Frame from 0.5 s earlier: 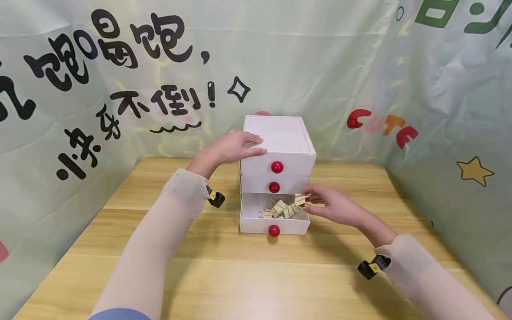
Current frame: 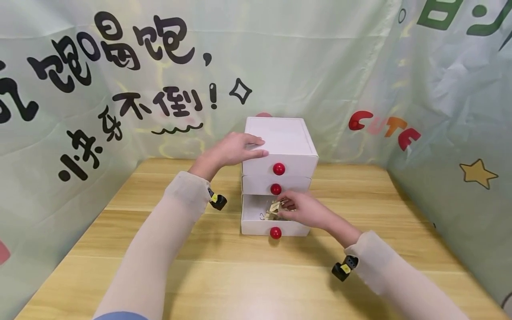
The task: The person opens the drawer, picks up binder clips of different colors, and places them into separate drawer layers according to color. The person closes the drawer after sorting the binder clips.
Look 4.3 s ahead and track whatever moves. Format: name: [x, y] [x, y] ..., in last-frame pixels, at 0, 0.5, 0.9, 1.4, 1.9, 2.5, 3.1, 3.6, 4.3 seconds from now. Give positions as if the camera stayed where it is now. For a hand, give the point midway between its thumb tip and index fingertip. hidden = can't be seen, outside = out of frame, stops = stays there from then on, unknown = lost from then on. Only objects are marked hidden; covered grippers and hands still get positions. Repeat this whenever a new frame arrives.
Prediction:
yellow binder clip: [275, 207] [266, 206] [262, 206] [262, 206] [262, 206] [262, 206] [262, 206] hidden hidden
white bottom drawer with red knob: [275, 222] [275, 222] [275, 222] [275, 222] [275, 222] [275, 221] [275, 214] [274, 208] [275, 203]
right hand: [282, 209] [278, 207] [286, 217] [290, 231] [285, 236] [279, 233] [279, 222] [278, 215] [278, 207]

